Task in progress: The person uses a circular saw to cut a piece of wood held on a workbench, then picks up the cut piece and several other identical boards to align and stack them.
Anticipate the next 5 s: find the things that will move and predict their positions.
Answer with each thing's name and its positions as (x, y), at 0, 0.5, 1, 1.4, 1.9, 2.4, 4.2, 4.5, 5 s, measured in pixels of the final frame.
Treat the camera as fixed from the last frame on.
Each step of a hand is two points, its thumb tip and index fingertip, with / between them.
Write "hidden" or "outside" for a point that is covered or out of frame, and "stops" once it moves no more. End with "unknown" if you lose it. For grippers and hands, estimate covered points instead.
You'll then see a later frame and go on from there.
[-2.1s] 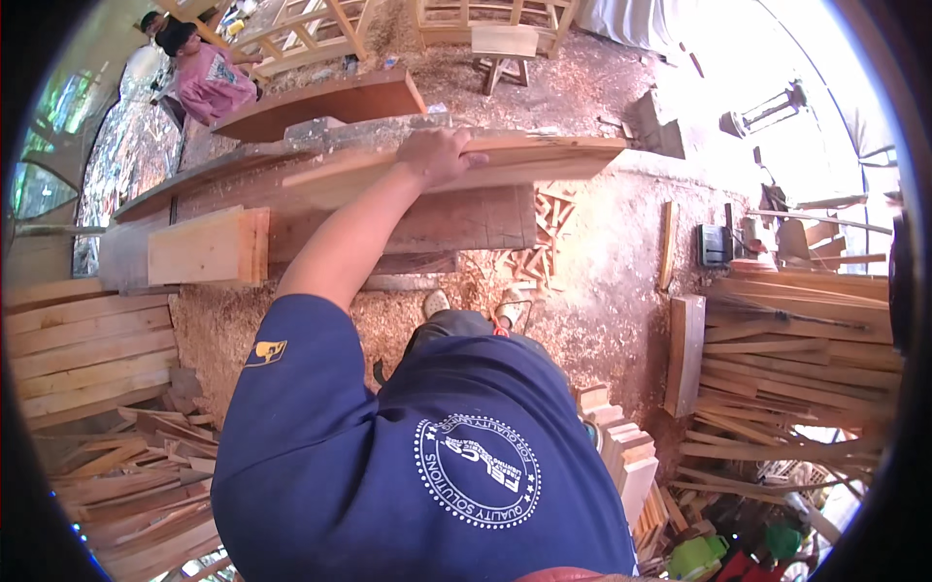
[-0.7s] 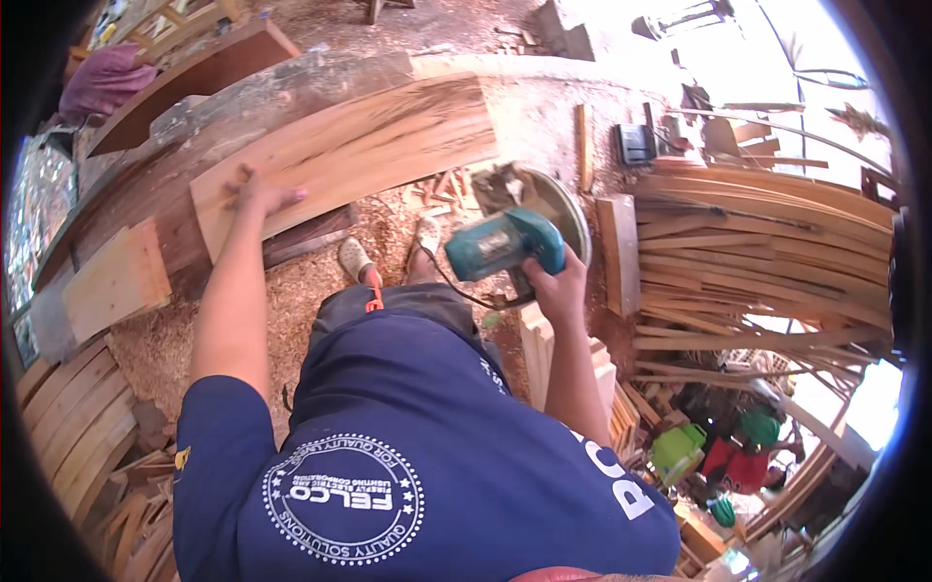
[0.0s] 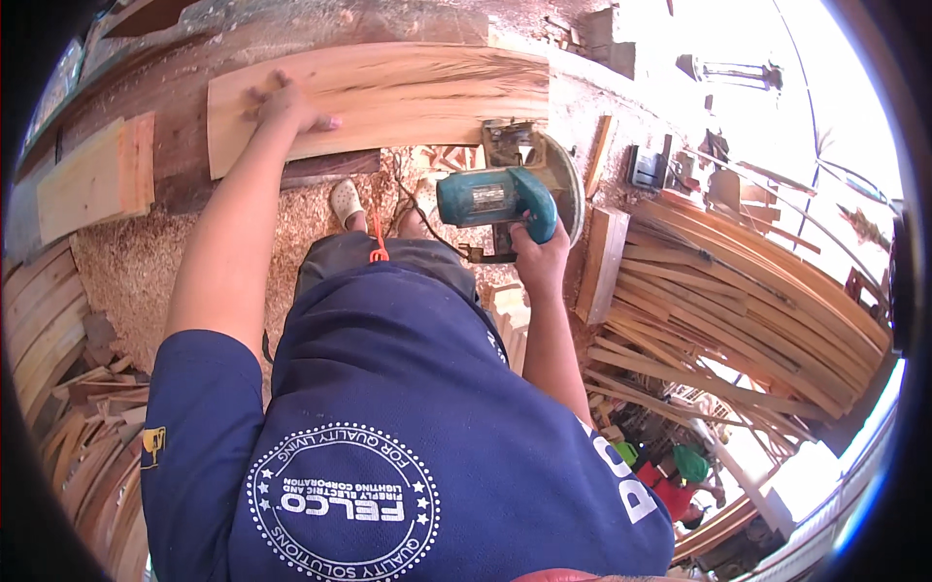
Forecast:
teal circular saw: (514, 195) (513, 193) (511, 191) (510, 185) (508, 178) (507, 170) (514, 143) (512, 127) (511, 130)
right hand: (519, 225)/(523, 216) (518, 226)/(523, 217) (514, 226)/(520, 218) (512, 224)/(519, 215) (512, 215)/(519, 209) (511, 207)/(519, 200) (516, 179)/(524, 172) (521, 162)/(529, 155) (519, 166)/(526, 159)

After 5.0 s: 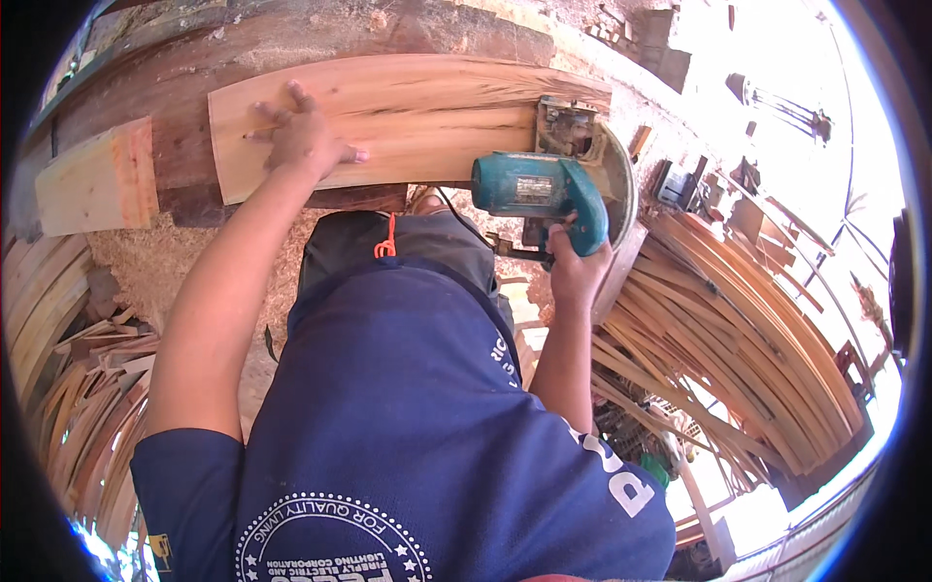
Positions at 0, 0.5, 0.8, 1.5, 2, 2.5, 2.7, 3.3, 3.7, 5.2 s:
wide wooden board with dark grain: (409, 119) (408, 115) (413, 104) (410, 115) (408, 122) (412, 114) (411, 114) (406, 96) (420, 88) (444, 119)
teal circular saw: (556, 183) (550, 187) (547, 218) (554, 181) (554, 186) (547, 215) (547, 213) (565, 192) (564, 246) (552, 269)
left hand: (356, 153)/(292, 83) (350, 148)/(291, 79) (358, 133)/(296, 73) (362, 98)/(312, 69) (359, 106)/(307, 75) (368, 105)/(362, 62) (371, 104)/(375, 61) (365, 89)/(360, 47) (362, 88)/(357, 45) (479, 78)/(458, 50)
right hand: (556, 227)/(565, 220) (546, 234)/(555, 228) (538, 260)/(545, 253) (550, 226)/(559, 219) (552, 233)/(562, 227) (541, 260)/(549, 253) (541, 259)/(550, 252) (572, 234)/(579, 219) (571, 279)/(576, 266) (565, 301)/(551, 295)

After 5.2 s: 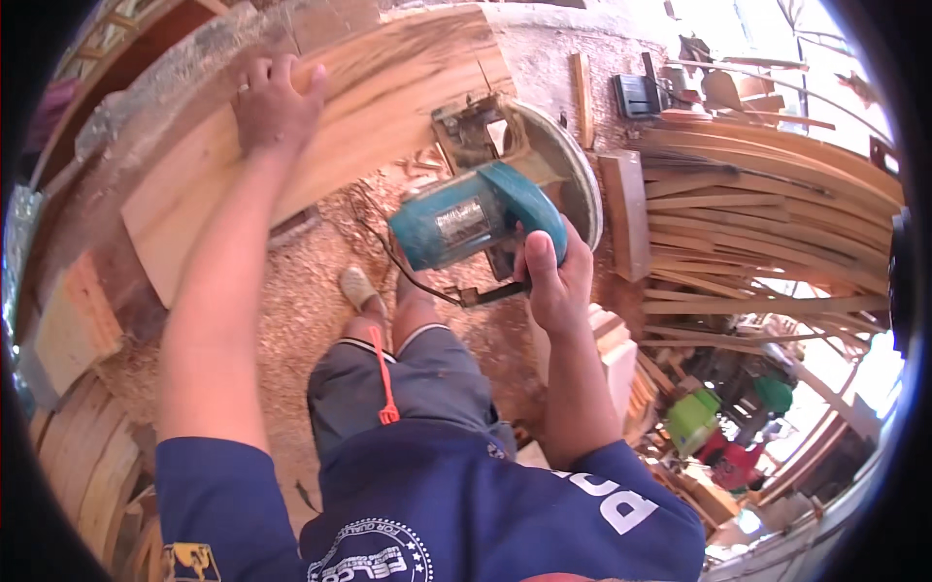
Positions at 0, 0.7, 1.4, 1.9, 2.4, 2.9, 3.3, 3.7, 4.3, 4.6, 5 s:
wide wooden board with dark grain: (317, 128) (307, 141) (302, 143) (298, 149) stops
teal circular saw: (498, 204) (489, 197) (468, 152) (459, 128) (463, 129) (462, 129) (463, 134) (460, 127) (468, 135) (462, 121) (458, 112)
left hand: (323, 69)/(293, 60) (324, 68)/(290, 57) (329, 73)/(300, 60) (331, 76)/(300, 66) (332, 79)/(304, 65) stops
right hand: (533, 232)/(525, 242) (544, 225)/(525, 223) (524, 163)/(505, 178) (516, 137)/(501, 154) (514, 143)/(502, 157) (506, 150)/(500, 160) (501, 157)/(498, 170) (495, 147)/(494, 164) (488, 174)/(498, 169) (486, 160)/(494, 154) (484, 151)/(491, 143)

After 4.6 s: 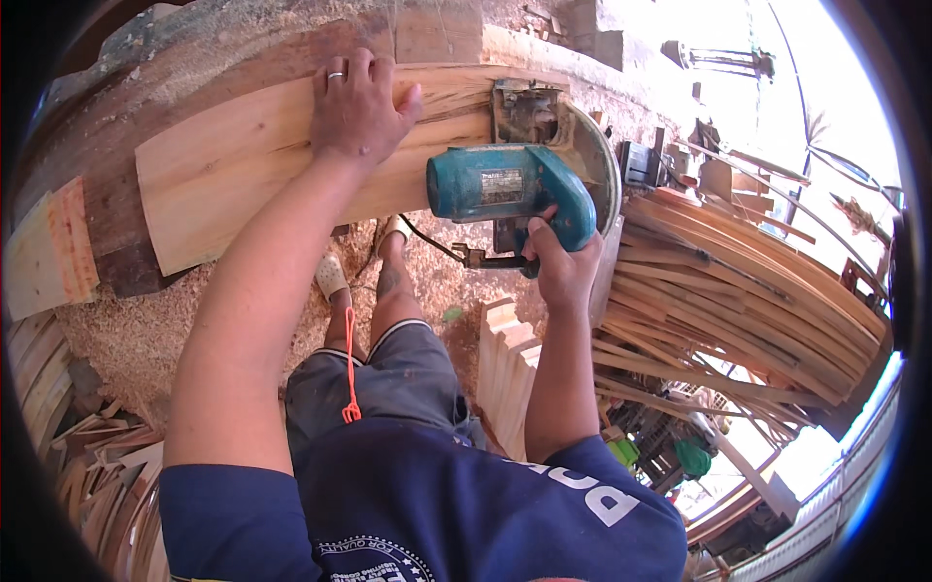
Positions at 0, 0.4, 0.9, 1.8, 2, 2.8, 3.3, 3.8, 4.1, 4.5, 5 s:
wide wooden board with dark grain: (355, 144) (355, 145) (356, 149) (356, 143) (355, 144) (361, 136) (374, 124) (377, 138) (384, 160) outside (357, 113)
teal circular saw: (526, 179) (526, 170) (525, 150) (520, 117) (520, 171) (528, 102) (561, 266) (541, 310) (536, 288) (560, 267) (571, 269)
left hand: (411, 90)/(385, 64) (411, 90)/(385, 66) (411, 92)/(385, 67) (400, 82)/(384, 68) (394, 83)/(381, 70) (402, 74)/(388, 59) (398, 90)/(369, 45) (379, 141)/(354, 58) (377, 159)/(354, 124) unknown
right hand: (536, 221)/(544, 218) (538, 213)/(544, 208) (537, 194)/(544, 186) (530, 155)/(539, 144) (528, 221)/(533, 213) (537, 134)/(538, 117) (566, 313)/(567, 296) (547, 326)/(546, 313) (541, 307)/(542, 291) (557, 285)/(559, 267) (575, 289)/(573, 278)

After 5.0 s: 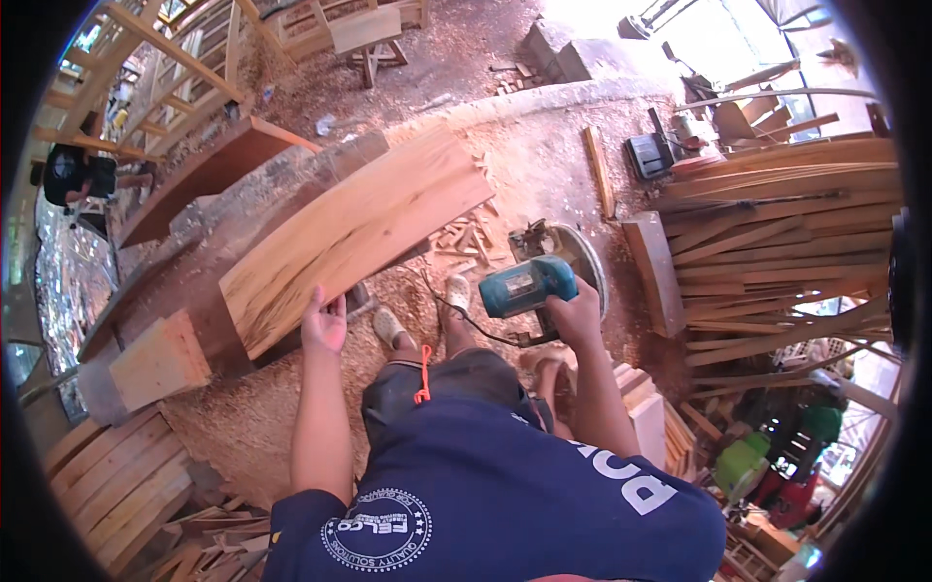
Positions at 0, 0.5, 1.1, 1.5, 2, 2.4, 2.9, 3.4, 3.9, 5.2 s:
teal circular saw: (542, 282) (528, 272) (504, 259) (501, 256) (500, 257) (499, 255) (498, 255) (494, 250) (491, 244) (486, 235)
left hand: (313, 286)/(314, 281) (296, 271)/(296, 281) (286, 253)/(260, 249) unknown
right hand: (551, 297)/(549, 288) (545, 296)/(544, 286) (522, 290)/(525, 282) stops

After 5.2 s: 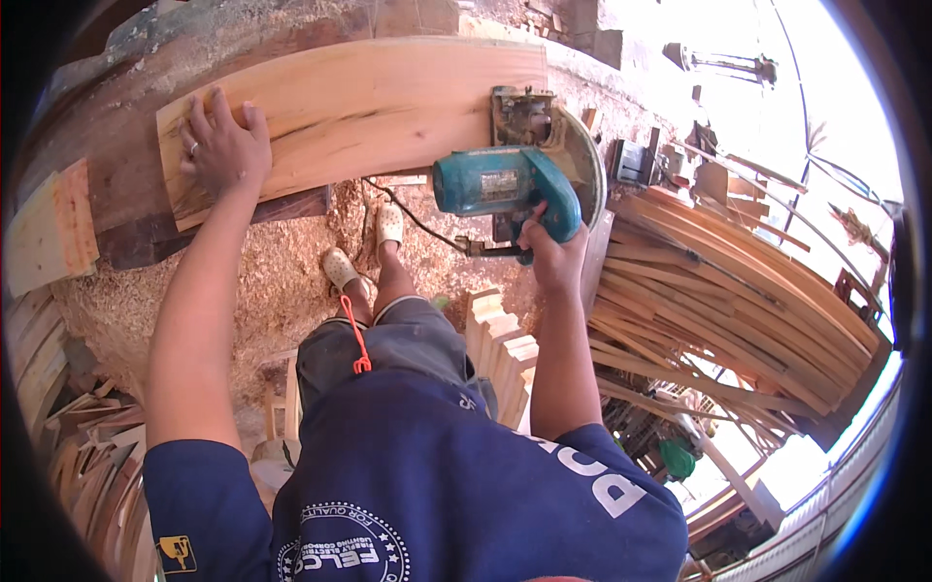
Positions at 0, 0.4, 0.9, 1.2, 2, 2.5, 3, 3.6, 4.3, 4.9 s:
teal circular saw: (521, 175) (520, 156) (520, 140) (520, 166) (518, 136) (516, 125) (516, 112) (516, 104) (513, 83) (522, 140)
right hand: (531, 218)/(536, 210) (529, 206)/(535, 199) (531, 188)/(537, 180) (528, 215)/(534, 208) (531, 187)/(535, 179) (529, 172)/(533, 169) (529, 157)/(534, 150) (532, 153)/(534, 146) (532, 126)/(535, 120) (532, 180)/(537, 160)

